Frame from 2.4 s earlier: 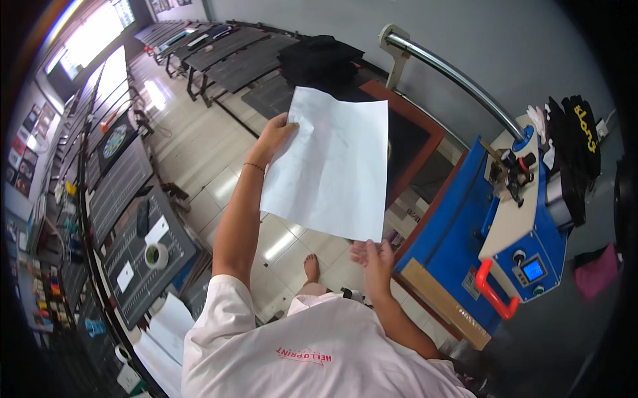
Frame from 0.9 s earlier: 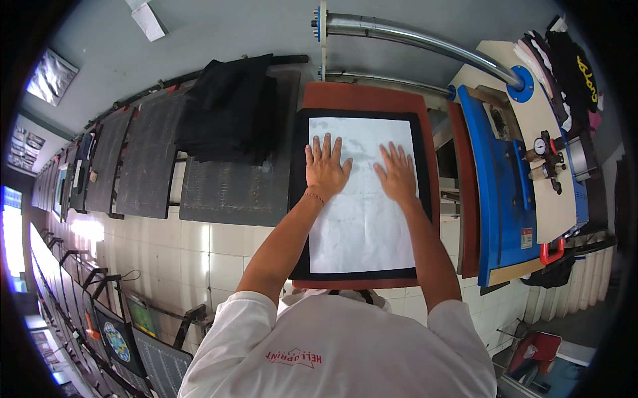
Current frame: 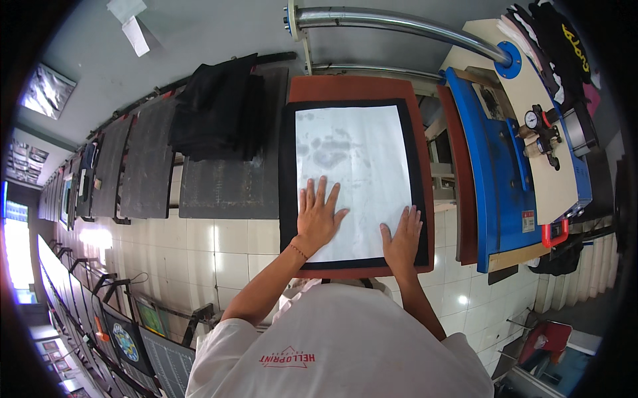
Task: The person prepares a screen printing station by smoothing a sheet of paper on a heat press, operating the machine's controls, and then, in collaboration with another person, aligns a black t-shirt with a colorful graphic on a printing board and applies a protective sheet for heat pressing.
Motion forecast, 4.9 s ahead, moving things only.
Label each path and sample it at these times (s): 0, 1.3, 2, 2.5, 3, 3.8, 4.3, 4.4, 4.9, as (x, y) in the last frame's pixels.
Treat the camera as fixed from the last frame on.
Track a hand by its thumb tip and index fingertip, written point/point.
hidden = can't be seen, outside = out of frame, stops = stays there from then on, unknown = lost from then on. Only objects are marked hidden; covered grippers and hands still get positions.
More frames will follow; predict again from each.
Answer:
white protective paper sheet: (354, 184) (355, 183) (358, 185) (357, 186) (320, 193) hidden hidden hidden hidden
blue and cream heat press head with red handle: (518, 159) (518, 159) (515, 161) (475, 167) (426, 170) (397, 167) (400, 149) (401, 146) (395, 160)
left hand: (345, 209)/(336, 184) (344, 198)/(338, 173) (372, 212)/(372, 186) (350, 222)/(353, 196) (307, 229)/(308, 204) (246, 242)/(248, 232) (241, 252)/(243, 242) (240, 252)/(243, 242) (241, 260)/(246, 250)
right hand: (383, 226)/(408, 207) (445, 222)/(462, 210) (530, 226)/(540, 225) (518, 241)/(535, 232) (505, 252)/(532, 234) (470, 259)/(502, 233) (478, 254)/(510, 229) (479, 252)/(511, 227) (483, 292)/(503, 274)

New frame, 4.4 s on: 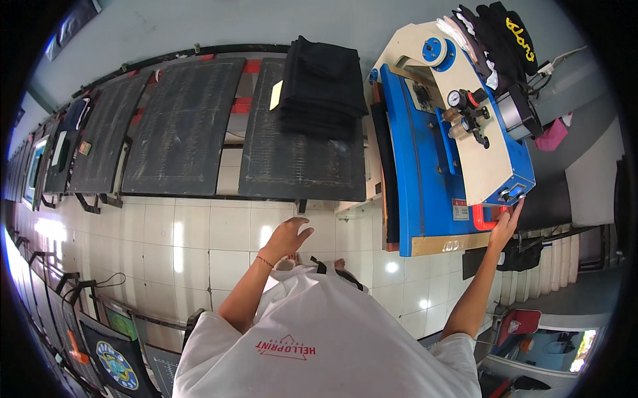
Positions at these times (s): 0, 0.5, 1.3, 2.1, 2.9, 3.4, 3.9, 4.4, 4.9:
bundle of white paper sheets: hidden hidden (435, 392) (440, 393) outside outside (444, 390) (438, 341) (442, 355)
left hand: (311, 231)/(307, 222) (315, 238)/(309, 230) (389, 274)/(387, 271) (444, 310)/(437, 308) (430, 315)/(423, 313) (420, 311)/(413, 308) (437, 342)/(422, 342) (425, 321)/(424, 321) (428, 348)/(430, 344)
right hand: (506, 212)/(520, 197) (511, 235)/(516, 226) (395, 305)/(394, 301) outside outside outside outside (412, 342)/(407, 339) (422, 343)/(423, 341)

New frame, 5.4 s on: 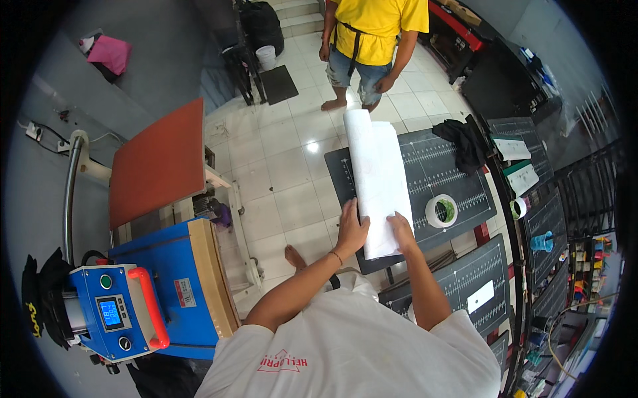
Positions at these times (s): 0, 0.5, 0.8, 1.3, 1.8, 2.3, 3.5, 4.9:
bundle of white paper sheets: (379, 184) (393, 187) (394, 185) (377, 165) (310, 76) (276, 45) (250, 82) (251, 80)
left hand: (369, 218)/(356, 200) (387, 221)/(376, 191) (386, 211)/(365, 185) (358, 179)/(359, 172) (269, 82)/(294, 88) (260, 51)/(277, 55) (241, 80)/(245, 86) (238, 86)/(242, 87)
right hand: (389, 217)/(385, 213) (404, 221)/(403, 221) (405, 223)/(409, 222) (403, 192)/(408, 193) (332, 89)/(337, 85) (284, 49)/(289, 44) (256, 77)/(264, 85) (258, 73)/(262, 77)

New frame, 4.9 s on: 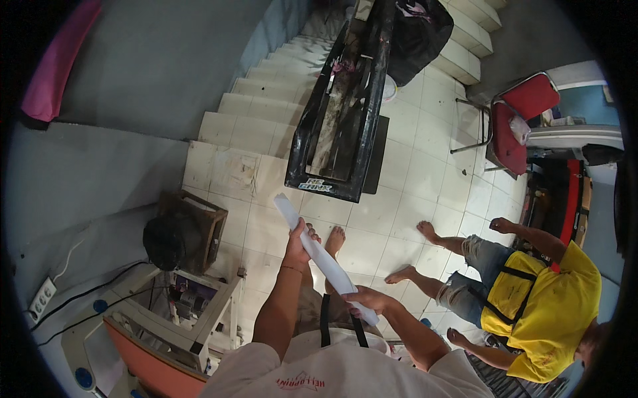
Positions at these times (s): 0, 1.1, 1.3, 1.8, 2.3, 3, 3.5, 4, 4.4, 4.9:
bundle of white paper sheets: (326, 261) (321, 252) (323, 225) (327, 136) hidden hidden hidden hidden hidden hidden
left hand: (301, 218)/(305, 224) (317, 232)/(325, 240) (304, 228)/(312, 230) (256, 258)/(260, 261) (255, 268)/(259, 266) outside unknown
right hand: (343, 297)/(343, 299) (327, 291)/(328, 290) (322, 260)/(322, 258) (312, 212)/(318, 211) (336, 232)/(334, 227) (306, 254)/(303, 249) (330, 279)/(325, 274) (347, 287)/(345, 280) (340, 311)/(339, 304) (325, 328)/(325, 321)

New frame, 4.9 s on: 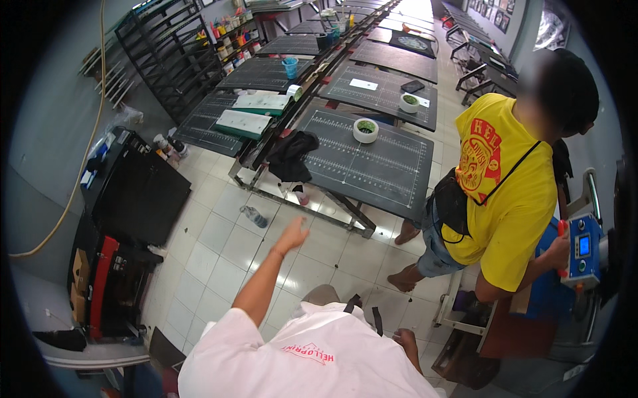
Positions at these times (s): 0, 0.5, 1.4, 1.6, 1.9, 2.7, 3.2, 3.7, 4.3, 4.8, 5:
small black rag: (291, 155) (290, 152) (376, 176) (342, 159) (313, 157) stops
left hand: (307, 231)/(305, 217) (289, 153)/(284, 149) (367, 160)/(375, 176) (336, 143)/(336, 153) (313, 165)/(302, 148) (342, 170)/(325, 164) unknown
right hand: (399, 329)/(396, 329) (406, 295)/(405, 293) (366, 184)/(371, 180) (409, 215)/(410, 204) (545, 304)/(545, 300) (558, 284)/(555, 288) (558, 283)/(555, 288) (558, 284)/(554, 289) (555, 284)/(551, 292) (547, 288)/(547, 296) (551, 292)/(542, 310)

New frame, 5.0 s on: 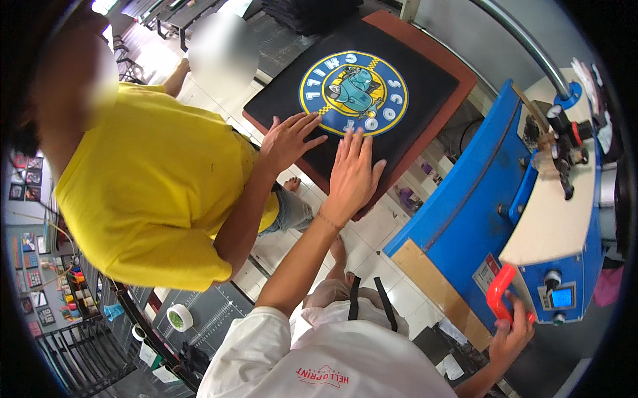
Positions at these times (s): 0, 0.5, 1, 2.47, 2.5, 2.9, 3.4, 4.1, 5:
left hand: (382, 160)/(368, 137) (386, 167)/(363, 135) (383, 161)/(358, 131) (402, 158)/(386, 135) (402, 158)/(387, 136) (365, 221)/(358, 206) (335, 279)/(328, 269) (324, 286)/(319, 279) (329, 246)/(324, 239)
right hand: (504, 314)/(509, 296) (508, 306)/(513, 296) (506, 311)/(514, 297) (503, 300)/(510, 287) (503, 298)/(510, 286) (504, 285)/(514, 271) (510, 279)/(516, 268) (510, 284)/(519, 266) (516, 281)/(520, 265)

